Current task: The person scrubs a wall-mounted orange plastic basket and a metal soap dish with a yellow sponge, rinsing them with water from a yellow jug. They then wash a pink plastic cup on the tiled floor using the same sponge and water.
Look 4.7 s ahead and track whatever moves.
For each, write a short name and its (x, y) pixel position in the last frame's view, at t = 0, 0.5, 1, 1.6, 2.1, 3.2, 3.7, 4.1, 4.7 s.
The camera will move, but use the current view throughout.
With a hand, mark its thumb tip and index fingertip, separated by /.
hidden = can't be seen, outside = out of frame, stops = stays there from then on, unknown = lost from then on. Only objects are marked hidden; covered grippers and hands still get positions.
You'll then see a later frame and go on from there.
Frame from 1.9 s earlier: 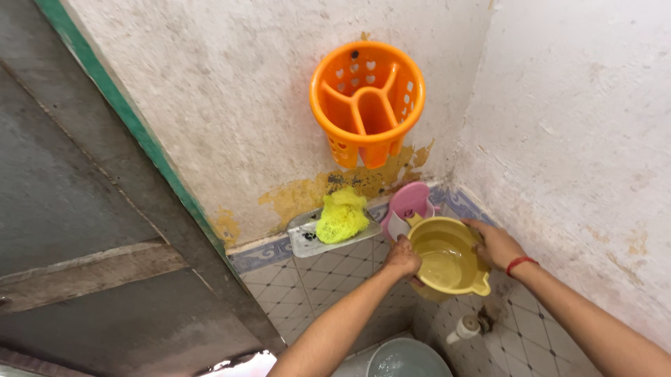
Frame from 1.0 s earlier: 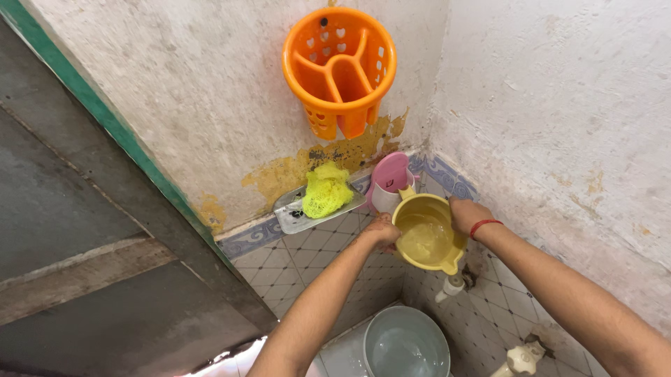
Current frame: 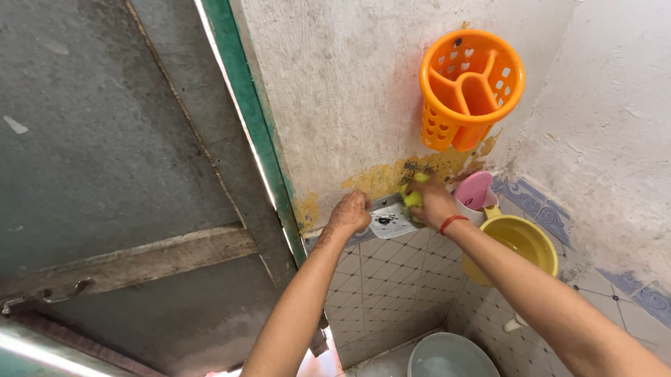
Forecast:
yellow mesh sponge: (415, 195) (424, 200) (418, 201) (368, 217) (372, 211) (427, 201) (406, 203) (417, 215) (447, 228)
small black clip: (385, 221) (393, 215) (382, 205) (367, 191) hidden hidden hidden hidden hidden
left hand: (363, 214)/(367, 208) (385, 217)/(387, 215) (387, 219)/(384, 211) (359, 198)/(365, 189) (363, 203)/(365, 199) (372, 219)/(358, 221) (366, 217)/(358, 220) (364, 211)/(356, 216) (403, 216)/(390, 220)
right hand: (411, 211)/(406, 190) (424, 214)/(418, 199) (421, 216)/(412, 196) (378, 227)/(369, 219) (378, 232)/(375, 221) (420, 216)/(414, 205) (398, 214)/(391, 209) (415, 226)/(407, 219) (458, 205)/(448, 201)

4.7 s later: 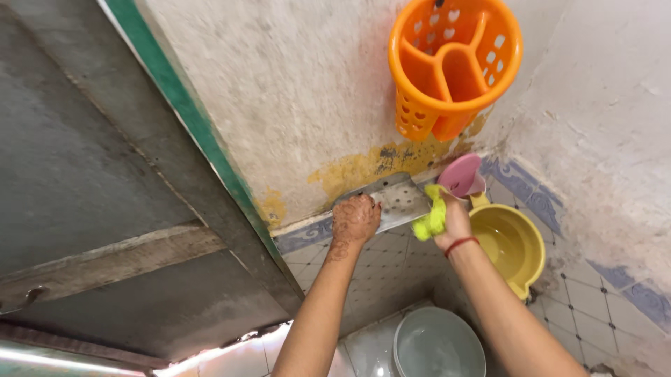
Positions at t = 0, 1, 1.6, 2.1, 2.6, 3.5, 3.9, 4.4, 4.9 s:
yellow mesh sponge: (431, 215) (382, 244) (380, 242) (392, 255) (387, 209) (383, 210) (357, 221) (397, 211) (385, 214)
left hand: (380, 206)/(367, 210) (379, 202)/(371, 209) (378, 201)/(371, 205) (378, 202)/(371, 206) (372, 198)/(368, 201) (326, 180)/(334, 190) (328, 184)/(335, 192) (336, 194)/(336, 199) (329, 193)/(326, 203)
right hand: (441, 191)/(431, 186) (392, 211)/(375, 204) (397, 214)/(378, 206) (411, 228)/(393, 228) (391, 209)/(386, 192) (387, 216)/(382, 202) (356, 228)/(356, 219) (397, 214)/(393, 204) (339, 217)/(344, 209)

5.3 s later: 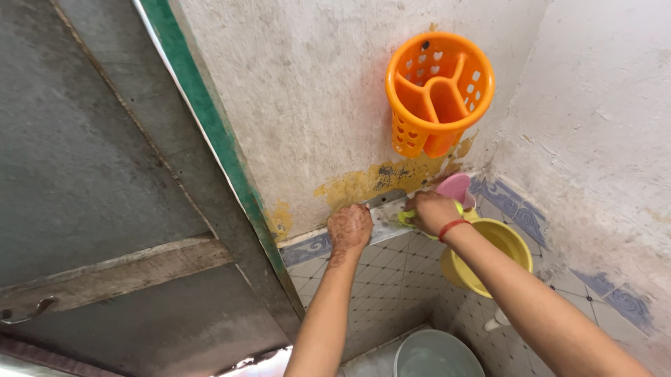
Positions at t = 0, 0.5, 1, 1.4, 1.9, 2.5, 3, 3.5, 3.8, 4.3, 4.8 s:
yellow mesh sponge: (409, 218) (407, 222) (417, 223) (432, 230) (423, 232) (422, 231) (381, 251) (364, 256) (385, 248) (434, 267) (395, 213)
right hand: (409, 219)/(405, 211) (408, 222)/(406, 212) (418, 227)/(416, 216) (440, 205)/(436, 202) (431, 206)/(420, 206) (431, 215)/(417, 208) (397, 224)/(379, 214) (381, 233)/(364, 227) (403, 222)/(383, 212) (439, 243)/(429, 235) (385, 217)/(391, 208)

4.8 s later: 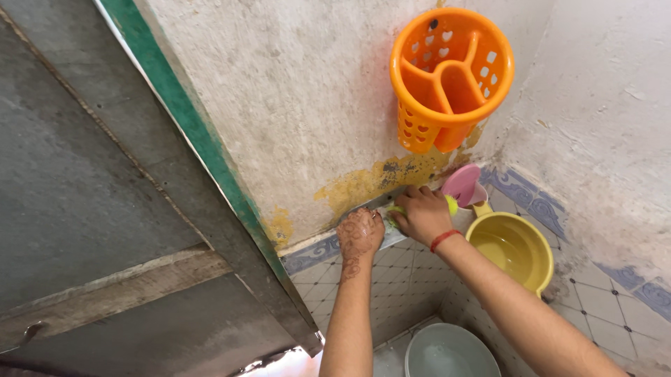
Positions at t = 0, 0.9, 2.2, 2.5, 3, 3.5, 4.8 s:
yellow mesh sponge: (404, 213) (476, 250) (475, 261) (481, 248) (491, 186) (390, 214) (380, 216)
left hand: (378, 213)/(371, 221) (378, 212)/(367, 217) (376, 212)/(368, 217) (378, 213)/(368, 219) (378, 211)/(371, 218) (367, 203)/(366, 216) (334, 201)/(343, 210)
right hand: (394, 218)/(400, 208) (471, 259)/(471, 239) (477, 273)/(470, 245) (489, 256)/(483, 236) (495, 188)/(496, 168) (389, 222)/(395, 207) (382, 226)/(393, 220)

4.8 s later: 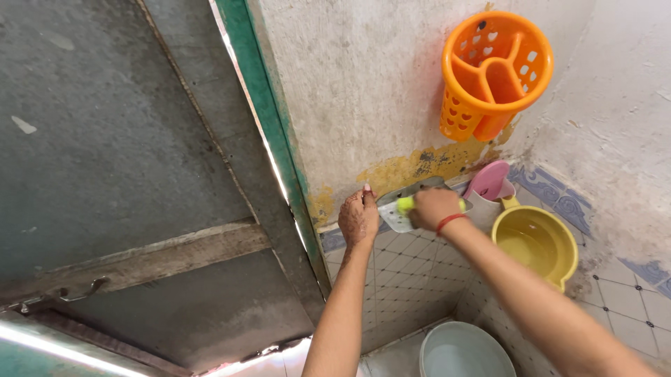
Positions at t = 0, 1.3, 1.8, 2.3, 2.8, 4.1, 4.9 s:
yellow mesh sponge: (409, 205) (388, 206) (430, 203) (436, 202) (379, 207) (416, 239) (416, 241)
left hand: (368, 187)/(375, 197) (378, 206)/(374, 211) (376, 197)/(373, 203) (384, 214)/(373, 219) (367, 200)/(364, 208) (408, 211)/(395, 214) (404, 210)/(393, 215)
right hand: (411, 215)/(422, 210) (389, 214)/(399, 209) (431, 212)/(438, 205) (437, 210)/(448, 200) (378, 214)/(391, 211) (427, 213)/(408, 204) (438, 216)/(418, 205)

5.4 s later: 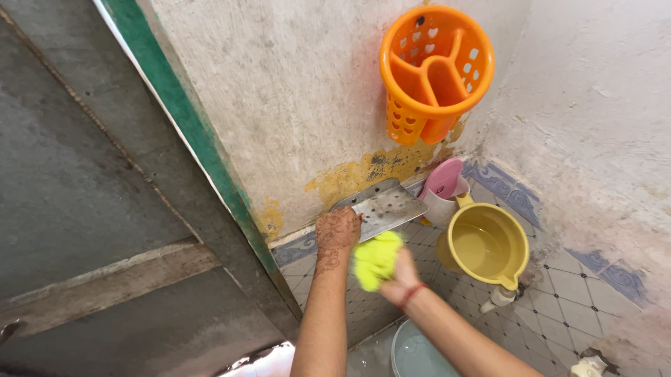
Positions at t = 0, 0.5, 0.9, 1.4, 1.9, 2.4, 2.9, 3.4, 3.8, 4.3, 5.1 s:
yellow mesh sponge: (376, 260) (386, 208) (386, 204) (374, 200) (375, 225) (382, 220) (375, 204) (366, 226) (392, 193) (346, 225) (396, 208)
left hand: (361, 214)/(350, 220) (360, 214)/(349, 220) (360, 215)/(349, 220) (352, 207)/(348, 218) (325, 191)/(324, 203) (343, 207)/(332, 216) (346, 216)/(337, 228) (341, 198)/(333, 208) (346, 219)/(340, 228) (333, 197)/(329, 210) (353, 215)/(338, 211)
right hand: (388, 236)/(374, 234) (385, 210)/(391, 196) (385, 207)/(389, 193) (371, 209)/(376, 196) (368, 228)/(371, 211) (380, 219)/(385, 211) (378, 211)/(378, 201) (369, 229)/(372, 218) (395, 202)/(399, 191) (349, 230)/(352, 220) (400, 212)/(398, 202)

